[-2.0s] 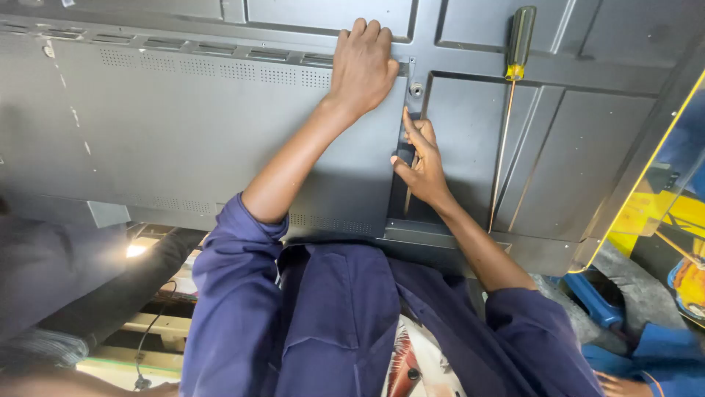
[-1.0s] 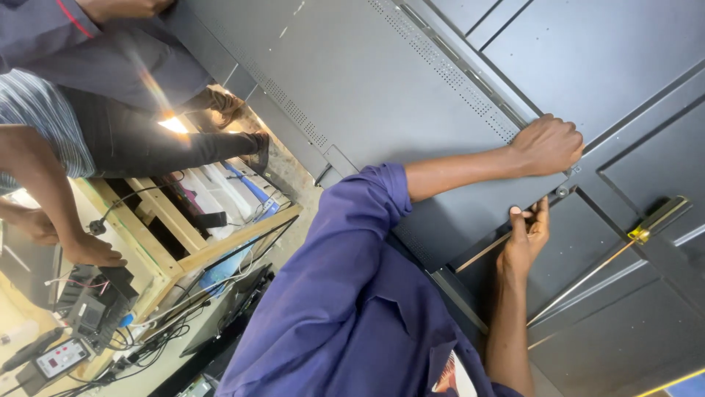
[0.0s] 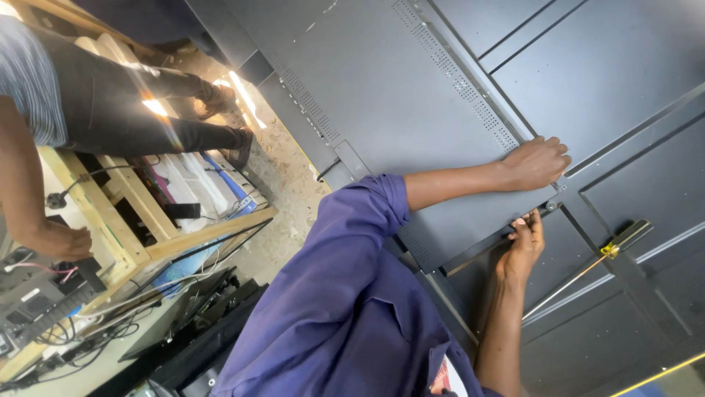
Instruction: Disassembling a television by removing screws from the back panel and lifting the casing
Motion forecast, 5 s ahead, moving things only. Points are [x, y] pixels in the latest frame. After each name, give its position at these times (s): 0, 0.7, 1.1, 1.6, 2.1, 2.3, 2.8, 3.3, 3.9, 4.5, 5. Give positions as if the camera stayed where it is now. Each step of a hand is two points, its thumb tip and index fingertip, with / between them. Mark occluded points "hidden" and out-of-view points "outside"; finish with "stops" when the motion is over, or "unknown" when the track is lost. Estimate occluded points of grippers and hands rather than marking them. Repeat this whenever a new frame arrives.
black power cord with white tag: [327, 170] [324, 156] [318, 168] [313, 171] [326, 164] stops
left hand: [563, 169]/[560, 165] [332, 166]/[338, 165] [308, 167]/[312, 163] [298, 155]/[303, 153] [287, 151]/[292, 149] [281, 151]/[288, 149] [269, 128]/[276, 125] [219, 39]/[211, 29] outside outside unknown
right hand: [519, 220]/[532, 205] [552, 183]/[549, 195] [532, 163]/[534, 172] [557, 173]/[557, 183] [581, 180]/[586, 205] [582, 180]/[586, 202] [562, 197]/[562, 206] [485, 161]/[521, 167] [304, 101]/[337, 70] stops

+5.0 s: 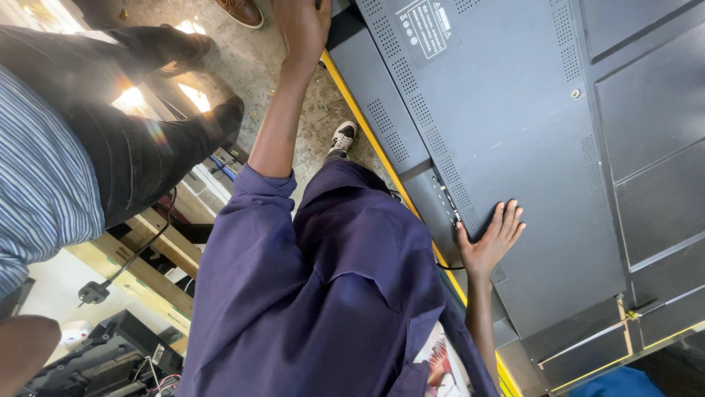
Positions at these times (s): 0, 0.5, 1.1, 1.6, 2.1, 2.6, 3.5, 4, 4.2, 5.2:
long screwdriver with black and yellow handle: [615, 326] [615, 326] [587, 317] [650, 321] [574, 249] [573, 243] [543, 203] [544, 242] [534, 222] [445, 164]
right hand: [459, 221]/[502, 203] [563, 270]/[589, 268] [582, 318]/[579, 318] [608, 298]/[615, 300] [509, 221]/[509, 219] [510, 220]/[510, 217] [484, 207]/[503, 199] [613, 347]/[604, 289] [583, 274]/[549, 228] [526, 205]/[545, 149]

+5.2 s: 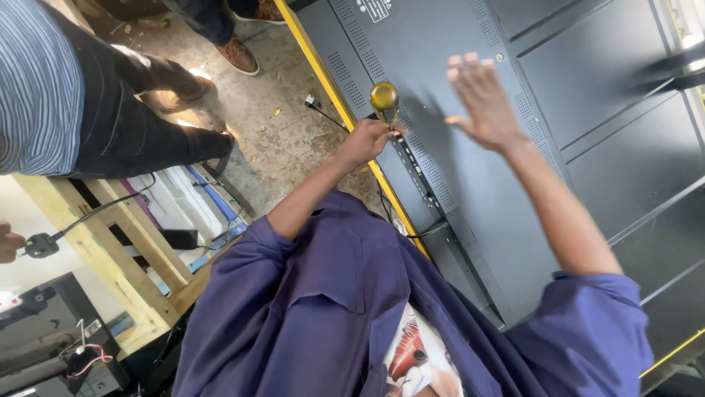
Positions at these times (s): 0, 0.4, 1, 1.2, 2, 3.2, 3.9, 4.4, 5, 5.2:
long screwdriver with black and yellow handle: [387, 109] [403, 115] [449, 109] [458, 110] [502, 132] [558, 283] [544, 362] outside outside outside
left hand: [398, 132]/[407, 132] [403, 134]/[413, 131] [412, 129]/[399, 137] [413, 132]/[407, 132] [386, 147]/[389, 134] [371, 181]/[393, 166] [377, 202]/[396, 186] [383, 268]/[395, 273] [426, 306]/[430, 314] [476, 346]/[475, 352]

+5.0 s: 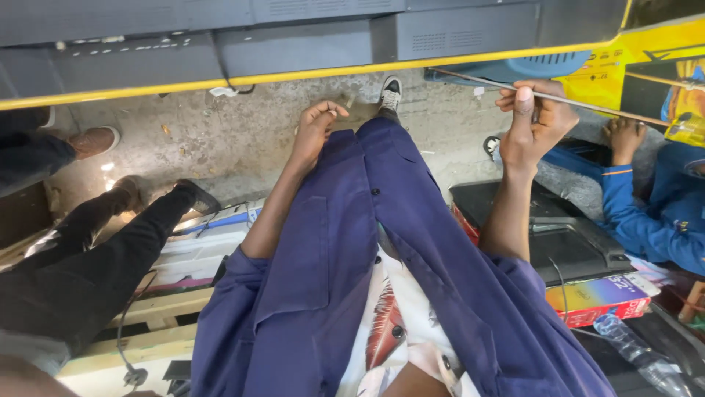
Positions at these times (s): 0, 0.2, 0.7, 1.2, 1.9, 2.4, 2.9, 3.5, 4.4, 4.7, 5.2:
long screwdriver with black and yellow handle: [600, 109] outside outside outside outside outside outside outside outside outside outside
left hand: [334, 115]/[346, 114] [400, 79]/[408, 84] [485, 41]/[486, 48] [491, 33]/[496, 39] outside outside outside outside outside outside outside
right hand: [531, 83]/[519, 84] outside/[676, 40] outside outside outside outside unknown

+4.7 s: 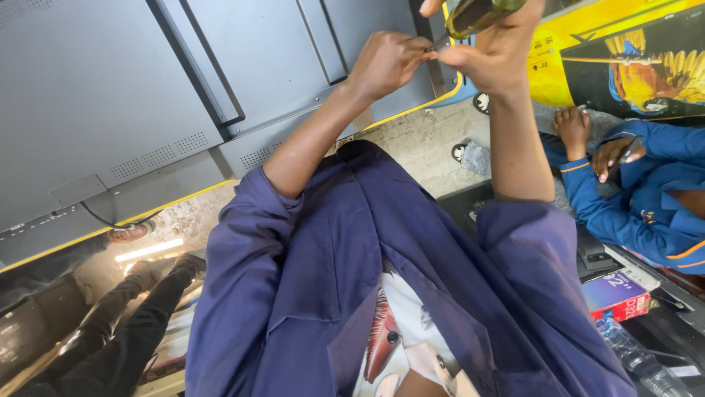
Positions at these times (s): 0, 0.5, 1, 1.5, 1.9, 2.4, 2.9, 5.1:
long screwdriver with black and yellow handle: [465, 22] [486, 17] [496, 32] [499, 35] [537, 19] [580, 18] [575, 25] hidden
left hand: [434, 52]/[417, 60] [450, 53]/[434, 39] [443, 52]/[430, 49] [447, 55]/[427, 53] [407, 67]/[412, 57] [402, 43]/[406, 51] [397, 50]/[405, 58] [393, 126]/[397, 128]
right hand: [444, 58]/[459, 25] [452, 28]/[443, 28] [438, 30]/[441, 28] [436, 45]/[440, 28] [480, 35]/[469, 31] [542, 28]/[545, 20] [535, 33]/[538, 26] unknown

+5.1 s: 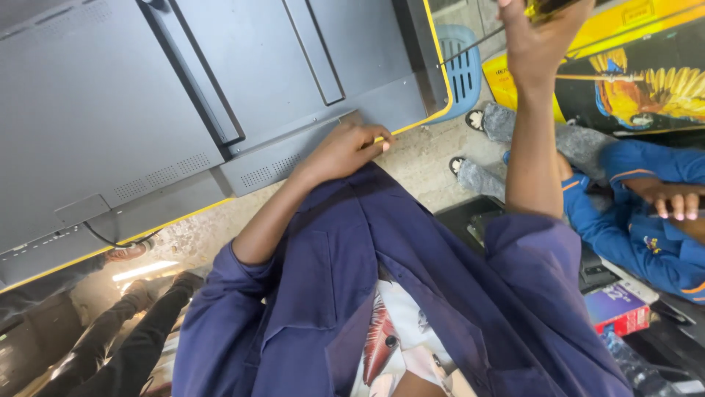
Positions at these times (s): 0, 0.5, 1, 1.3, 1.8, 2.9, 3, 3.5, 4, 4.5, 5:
long screwdriver with black and yellow handle: hidden [534, 33] [508, 13] [508, 35] [525, 75] [402, 67] [401, 69] [403, 74] [365, 58] [383, 12] [342, 73]
left hand: [388, 144]/[391, 146] [371, 156]/[380, 155] [365, 155]/[373, 157] [367, 156]/[377, 157] [338, 122]/[358, 130] [279, 160]/[285, 169] [282, 157]/[286, 169] [292, 148]/[300, 155] [328, 112]/[318, 122] [341, 98]/[323, 107] [335, 110]/[311, 124]

